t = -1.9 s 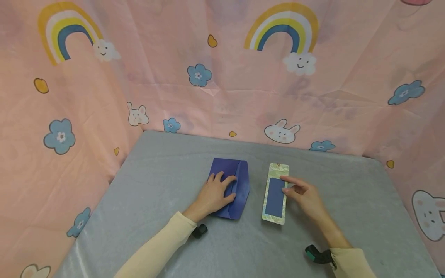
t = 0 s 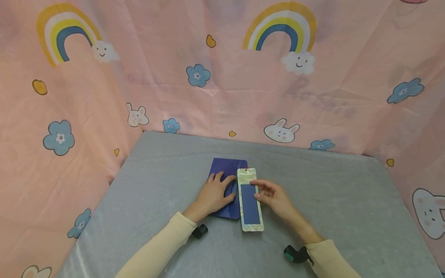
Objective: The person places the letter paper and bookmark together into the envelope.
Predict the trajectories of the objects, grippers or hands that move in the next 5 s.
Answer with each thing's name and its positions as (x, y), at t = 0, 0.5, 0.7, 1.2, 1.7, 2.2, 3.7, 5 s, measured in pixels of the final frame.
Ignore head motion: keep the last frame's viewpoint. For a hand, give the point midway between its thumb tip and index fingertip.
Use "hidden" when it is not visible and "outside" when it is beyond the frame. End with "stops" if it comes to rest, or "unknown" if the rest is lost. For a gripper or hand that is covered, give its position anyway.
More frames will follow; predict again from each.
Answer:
blue letter paper and green patterned bookmark: (250, 200) (249, 201) (249, 201) (248, 199) (244, 196) (242, 196) (236, 192) (235, 189)
right hand: (258, 188) (258, 192) (258, 192) (256, 189) (253, 186) (249, 185) (244, 179) (244, 177)

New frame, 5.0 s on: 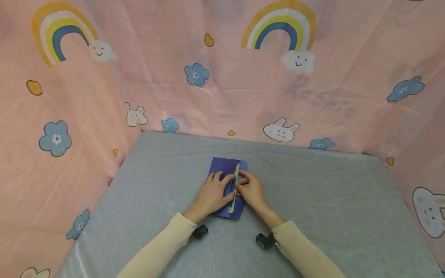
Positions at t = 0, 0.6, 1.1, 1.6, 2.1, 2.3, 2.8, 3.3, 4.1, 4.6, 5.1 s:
right hand: (243, 177) (243, 179) (242, 178) (241, 177) (240, 178) (240, 178) (240, 178) (242, 178) (252, 182) stops

